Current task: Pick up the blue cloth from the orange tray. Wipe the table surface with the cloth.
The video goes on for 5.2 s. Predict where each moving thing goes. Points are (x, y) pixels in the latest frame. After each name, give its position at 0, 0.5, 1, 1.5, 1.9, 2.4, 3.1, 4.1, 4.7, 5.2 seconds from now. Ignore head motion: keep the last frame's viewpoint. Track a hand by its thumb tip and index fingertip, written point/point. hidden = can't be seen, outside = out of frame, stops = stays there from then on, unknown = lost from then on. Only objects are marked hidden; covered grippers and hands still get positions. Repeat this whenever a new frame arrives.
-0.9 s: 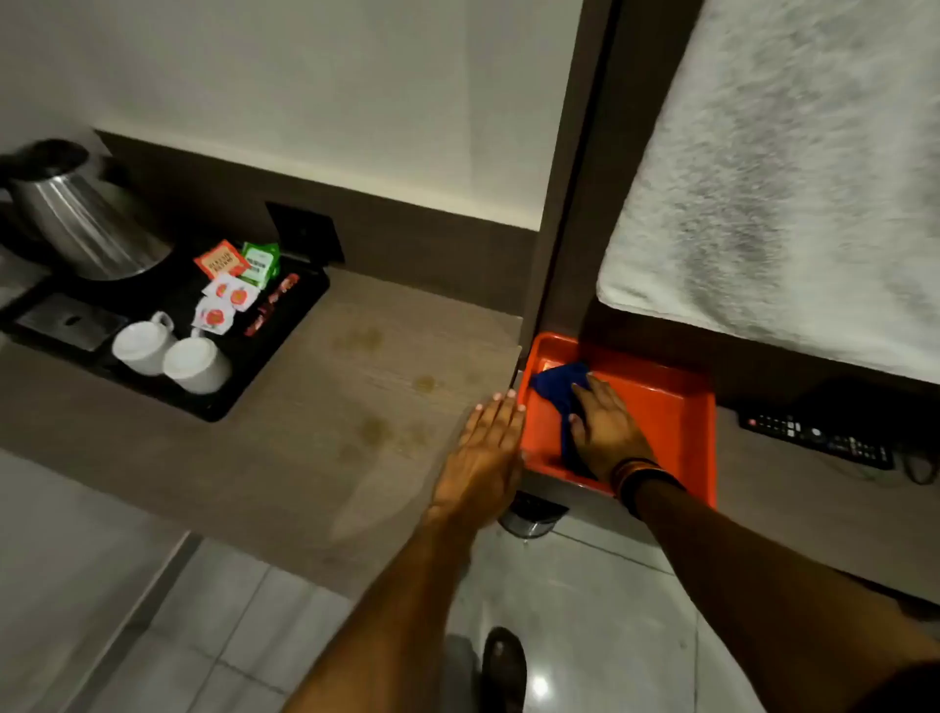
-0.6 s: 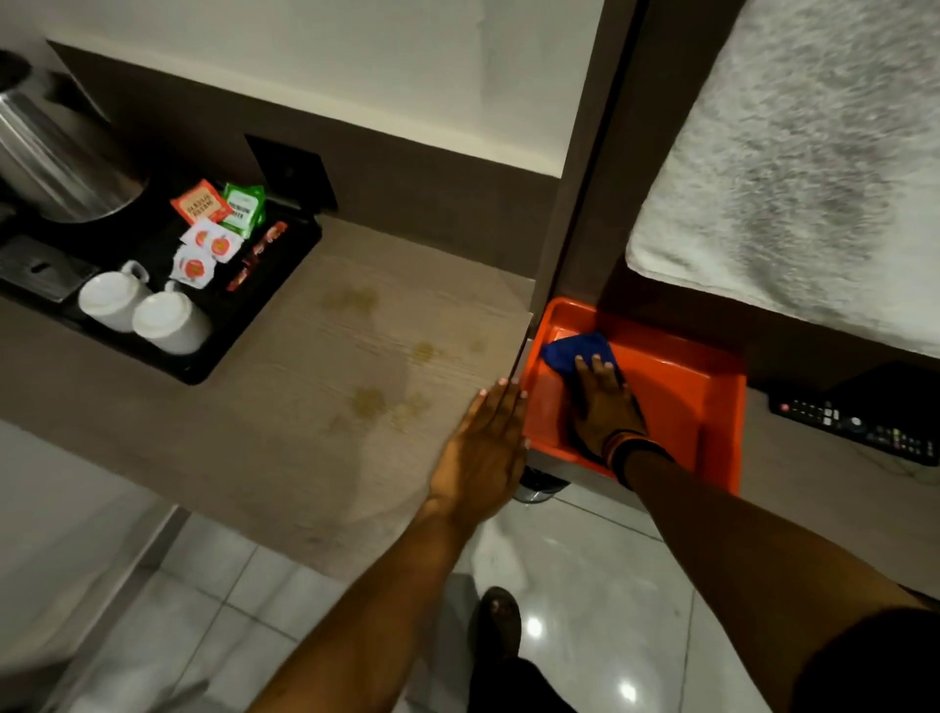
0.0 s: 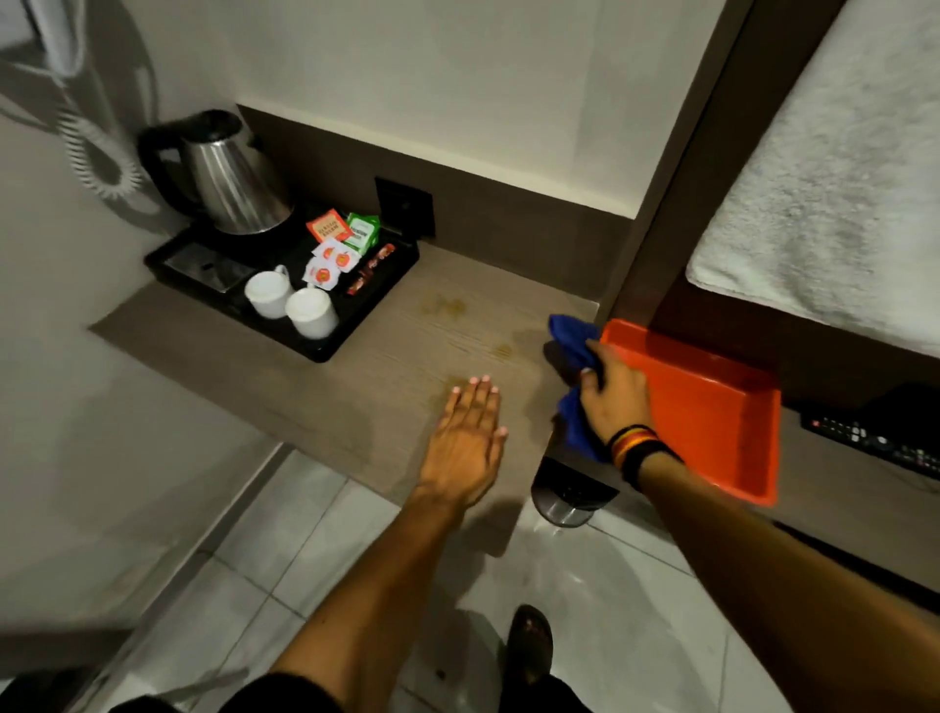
blue cloth: (577, 382) (502, 419) (469, 430) (452, 441) (490, 357) (497, 346) (460, 324) (488, 422) (471, 430) (434, 467)
left hand: (503, 425)/(492, 383) (379, 399)/(363, 365) (371, 401)/(363, 368) (369, 403)/(364, 372) (372, 404)/(364, 369) (370, 401)/(364, 371) (373, 402)/(364, 370) (333, 406)/(328, 377) (336, 404)/(330, 374) (337, 402)/(333, 370)
right hand: (590, 378)/(590, 348) (470, 420)/(493, 383) (447, 429)/(443, 394) (430, 427)/(423, 395) (482, 338)/(489, 308) (501, 310)/(510, 303) (438, 303)/(439, 284) (470, 398)/(463, 373) (452, 414)/(433, 393) (414, 454)/(391, 422)

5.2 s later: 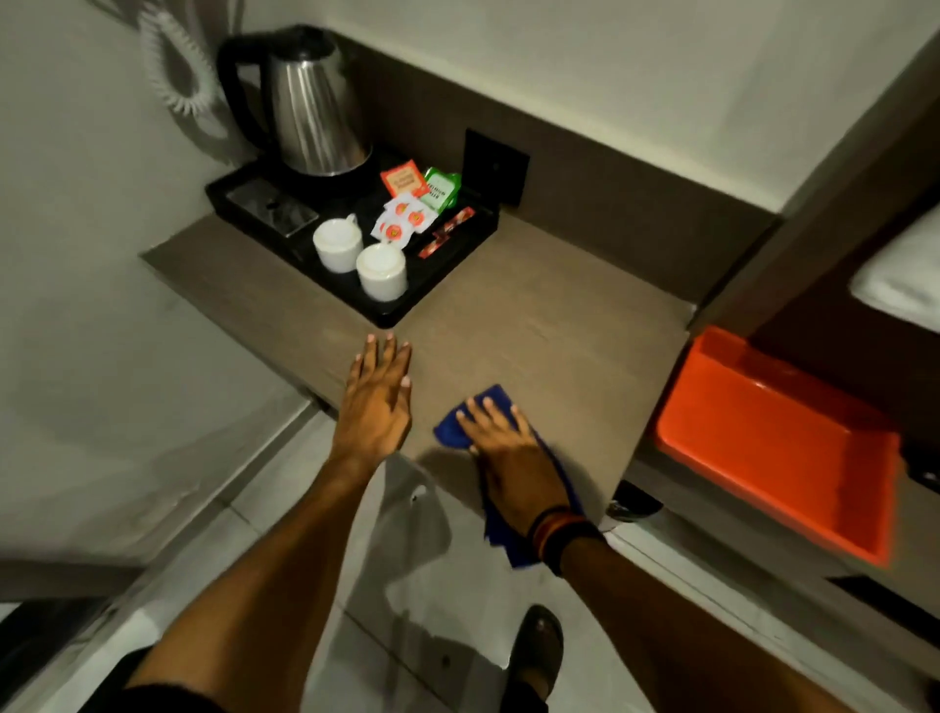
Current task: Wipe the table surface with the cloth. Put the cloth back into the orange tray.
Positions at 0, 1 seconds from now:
blue cloth: (504, 463) (748, 408)
left hand: (402, 374)/(400, 338) (668, 362)/(665, 307)
right hand: (483, 445)/(461, 405) (701, 408)/(719, 376)

